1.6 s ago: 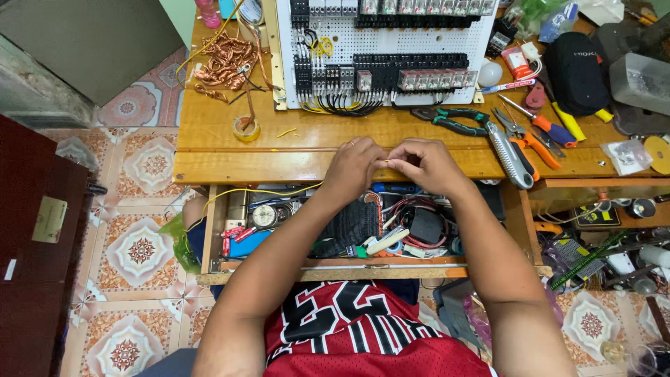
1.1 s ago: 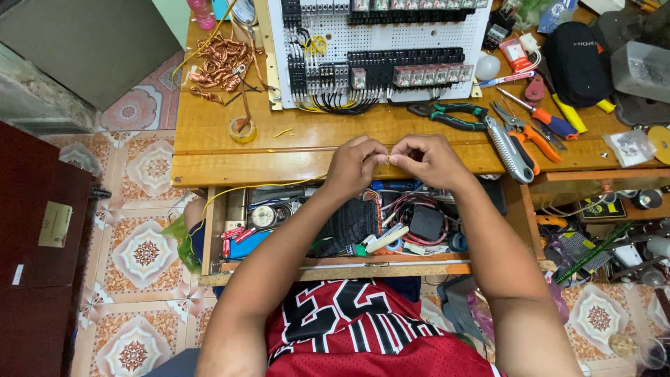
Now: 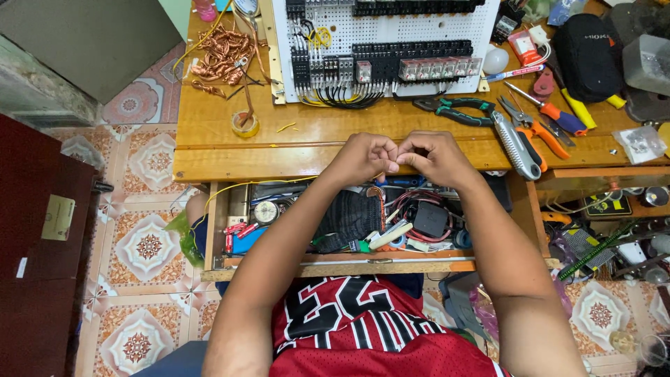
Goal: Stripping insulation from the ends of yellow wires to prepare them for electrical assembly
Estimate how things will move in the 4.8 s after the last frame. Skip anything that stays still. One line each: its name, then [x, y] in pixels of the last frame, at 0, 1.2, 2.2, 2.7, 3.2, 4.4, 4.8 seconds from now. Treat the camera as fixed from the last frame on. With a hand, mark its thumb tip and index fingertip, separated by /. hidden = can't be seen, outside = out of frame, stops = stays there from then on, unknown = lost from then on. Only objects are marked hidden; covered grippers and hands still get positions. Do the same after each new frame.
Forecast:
left hand: [393, 169]/[394, 162] [393, 167]/[391, 167] [295, 119]/[292, 105] [388, 149]/[390, 143] [387, 147]/[390, 148] [385, 149]/[379, 149] [361, 128]/[359, 131]
right hand: [397, 160]/[402, 160] [399, 156]/[403, 155] [396, 151]/[399, 149] [399, 147]/[401, 147] [399, 149]/[399, 150] [386, 147]/[393, 148] [361, 123]/[364, 125]

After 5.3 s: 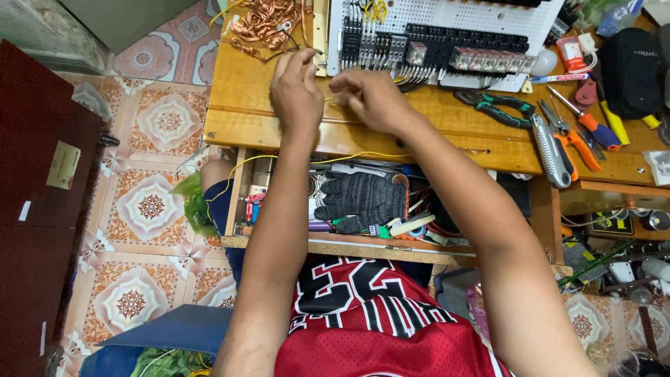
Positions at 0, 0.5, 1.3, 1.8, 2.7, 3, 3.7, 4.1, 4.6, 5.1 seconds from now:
left hand: [309, 67]/[313, 55] [430, 144]/[414, 125] [427, 150]/[428, 142] [435, 149]/[437, 143] [422, 138]/[422, 134] [425, 142]/[425, 139] [424, 150]/[424, 145] [417, 158]/[417, 155] [420, 152]/[418, 151] [422, 149]/[421, 149]
right hand: [349, 99]/[332, 90] [448, 142]/[438, 123] [438, 151]/[442, 152] [436, 150]/[440, 151] [431, 145]/[434, 146] [428, 146]/[430, 145] [431, 148]/[431, 140] [429, 152]/[430, 149] stops

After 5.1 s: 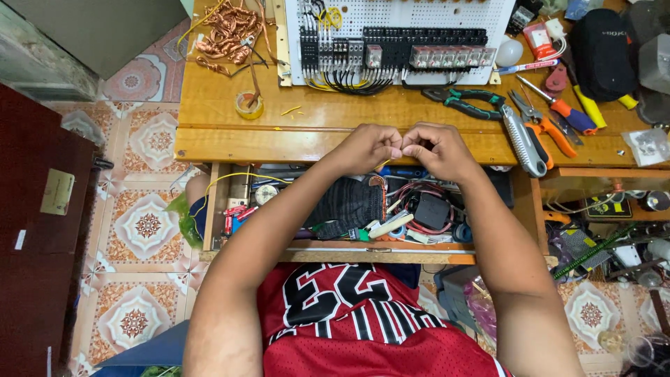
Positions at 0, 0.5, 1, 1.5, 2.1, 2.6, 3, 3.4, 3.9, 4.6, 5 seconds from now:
long yellow wire: [281, 180] [283, 182] [284, 185] [308, 171] [290, 171] [289, 178] [288, 178] [289, 178] [296, 178] [302, 182] [306, 177]
left hand: [398, 152]/[397, 151] [389, 142]/[391, 146] [394, 152]/[399, 145] [337, 109]/[332, 104] [397, 144]/[399, 144] [390, 146]/[389, 145] [392, 143]/[392, 140] [393, 128]/[394, 129] [389, 124]/[392, 128] [384, 121]/[387, 127] [380, 117]/[384, 122]
right hand: [403, 150]/[406, 151] [407, 146]/[410, 146] [405, 145]/[409, 144] [404, 143]/[406, 143] [405, 141]/[407, 142] [401, 146]/[403, 144] [401, 144]/[401, 139] [399, 136]/[401, 133] [398, 131]/[396, 129] [394, 130]/[391, 128] [390, 127]/[386, 128]

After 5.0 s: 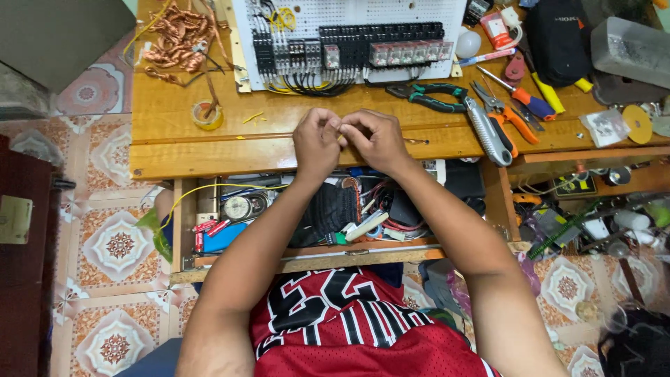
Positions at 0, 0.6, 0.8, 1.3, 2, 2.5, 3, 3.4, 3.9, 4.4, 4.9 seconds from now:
long yellow wire: [264, 187] [237, 174] [241, 175] [243, 179] [230, 179] [229, 176] [233, 177] [234, 172] [241, 177] [245, 185] [240, 186]
short yellow insulation piece: hidden hidden [329, 139] [329, 139] [283, 157] [262, 142] [243, 129] stops
left hand: [333, 118]/[338, 123] [321, 148]/[322, 151] [318, 152]/[318, 149] [318, 157]/[317, 153] [304, 169]/[299, 163] [300, 154]/[297, 155] [303, 151]/[302, 147] [305, 151]/[303, 147] [318, 158]/[320, 153] [318, 157]/[315, 155] [315, 157]/[313, 154]
right hand: [344, 127]/[340, 128] [346, 140]/[343, 140] [344, 143]/[340, 142] [339, 143]/[334, 142] [293, 159]/[288, 157] [261, 116]/[262, 110] [337, 139]/[334, 137] [340, 148]/[338, 148] [334, 146]/[331, 144] [330, 150]/[328, 152] [326, 151]/[325, 146]

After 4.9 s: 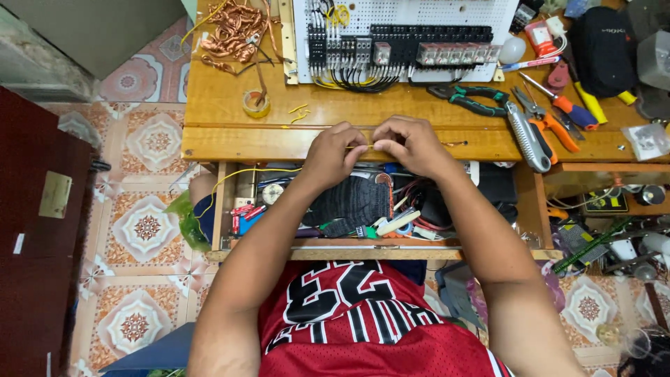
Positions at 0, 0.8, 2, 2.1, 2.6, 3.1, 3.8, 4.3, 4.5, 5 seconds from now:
long yellow wire: [289, 171] [289, 166] [295, 165] [297, 165] [287, 179] [287, 181] [289, 185] [286, 194] [288, 193] [324, 196]
left hand: [364, 151]/[362, 148] [353, 152]/[350, 149] [365, 146]/[362, 144] [367, 147]/[363, 146] [369, 160]/[374, 163] [370, 158]/[375, 148] [376, 151]/[379, 144] [379, 144]/[381, 140] [378, 145]/[381, 142] [380, 150]/[385, 144]
right hand: [376, 145]/[376, 141] [352, 146]/[355, 147] [389, 147]/[386, 146] [388, 148]/[386, 146] [390, 148]/[386, 147] [395, 154]/[393, 152] [392, 154]/[393, 152] [392, 154]/[396, 154] [390, 152]/[393, 152] [389, 155]/[388, 152]

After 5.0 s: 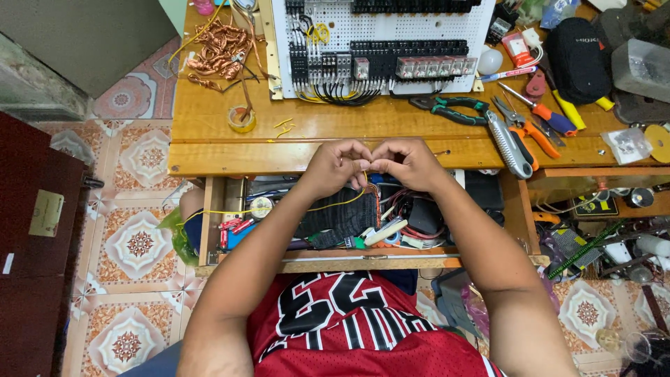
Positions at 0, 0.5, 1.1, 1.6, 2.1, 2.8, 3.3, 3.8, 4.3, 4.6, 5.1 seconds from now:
long yellow wire: [312, 209] [322, 202] [306, 198] [285, 206] [289, 205] [274, 179] [275, 189] [274, 184] [276, 183] [278, 183] [274, 191]
left hand: [365, 163]/[369, 156] [367, 154]/[371, 151] [342, 145]/[343, 142] [301, 136]/[296, 134] [307, 126]/[302, 124] [352, 153]/[353, 156] [353, 159]/[357, 162] [355, 166]/[356, 169] [353, 168]/[353, 170] [352, 166]/[353, 168] [354, 158]/[355, 159]
right hand: [373, 167]/[372, 165] [371, 161]/[371, 158] [370, 153]/[369, 152] [364, 156]/[365, 156] [365, 157]/[367, 156] [364, 157]/[363, 152] [367, 163]/[365, 162] [368, 164]/[366, 168] [369, 164]/[363, 169] [366, 160]/[363, 166] [370, 161]/[367, 159]

